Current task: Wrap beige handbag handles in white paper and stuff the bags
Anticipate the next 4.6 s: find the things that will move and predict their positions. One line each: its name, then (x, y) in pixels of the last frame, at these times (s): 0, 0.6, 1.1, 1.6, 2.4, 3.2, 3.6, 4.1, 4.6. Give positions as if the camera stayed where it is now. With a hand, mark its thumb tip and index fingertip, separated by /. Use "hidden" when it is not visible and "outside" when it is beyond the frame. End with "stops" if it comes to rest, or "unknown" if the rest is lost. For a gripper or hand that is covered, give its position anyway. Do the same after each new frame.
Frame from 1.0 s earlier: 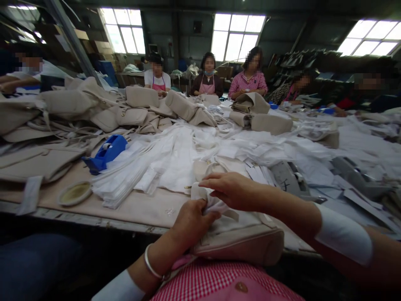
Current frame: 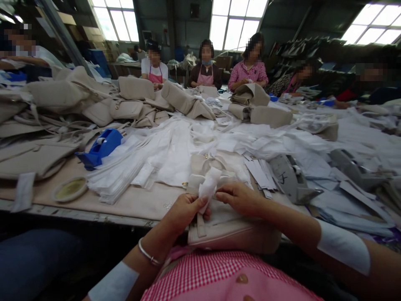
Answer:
white paper wrapping strip: (209, 186) (207, 186) (210, 188) (202, 204) (207, 200) (205, 200) (206, 200) (205, 198) (203, 197)
left hand: (209, 197)/(209, 212) (210, 197)/(208, 203) (211, 202)/(208, 207) (210, 209)/(209, 208) (212, 206)/(208, 216) (211, 205)/(211, 214) (212, 203)/(209, 214) stops
right hand: (218, 195)/(219, 200) (215, 202)/(209, 203) (215, 208)/(210, 211) (206, 198)/(204, 205) (207, 197)/(202, 200) (204, 199)/(202, 200) (204, 196)/(204, 199) (205, 195)/(203, 198) (207, 202)/(209, 202)

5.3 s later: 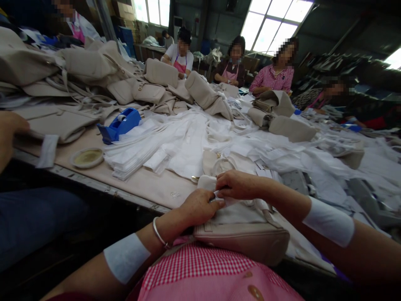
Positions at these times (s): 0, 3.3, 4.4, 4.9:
beige handbag: (238, 221) (244, 214) (237, 219) (237, 217)
white paper wrapping strip: (218, 196) (232, 189) (221, 191) (222, 185)
left hand: (223, 203)/(216, 211) (224, 195)/(223, 200) (218, 196)/(215, 198) unknown
right hand: (220, 195)/(221, 198) (316, 203)/(310, 209) (217, 191)/(225, 200) unknown

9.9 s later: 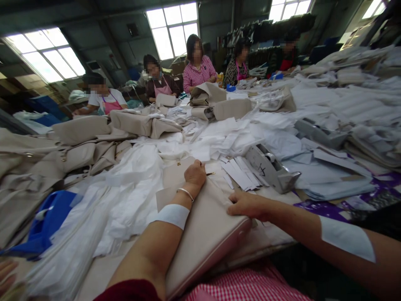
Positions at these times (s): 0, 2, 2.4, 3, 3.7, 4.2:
beige handbag: (200, 226) (187, 252) (180, 256) (193, 243) (198, 231) (201, 235)
left hand: (204, 164)/(201, 166) (154, 232)/(162, 232) (156, 216)/(161, 221) (158, 215)/(157, 217) (167, 212)/(157, 202) (191, 226)/(189, 203)

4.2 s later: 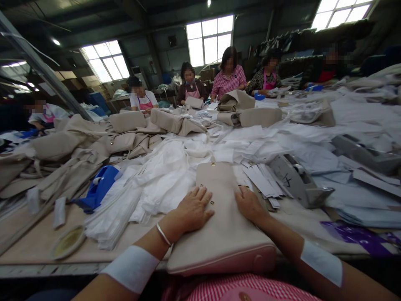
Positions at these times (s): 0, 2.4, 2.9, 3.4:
beige handbag: (219, 224) (237, 176) stops
right hand: (237, 191)/(236, 190) (313, 152)/(317, 153) (295, 144)/(300, 143) (370, 133)/(362, 136)

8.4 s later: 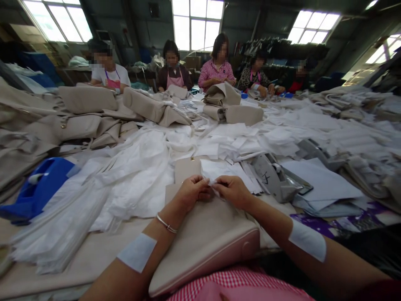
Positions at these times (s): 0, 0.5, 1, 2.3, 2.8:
white tissue paper sheet: (221, 174) (222, 181) (226, 174) (228, 186) (228, 186)
white tissue paper sheet: hidden (228, 174) outside outside outside
dark smartphone: (296, 181) (296, 181) (296, 181) (292, 170) (322, 148)
right hand: (214, 186)/(216, 191) (236, 167)/(236, 172) (390, 146)/(397, 141) (294, 182)/(298, 174) (318, 163)/(326, 157)

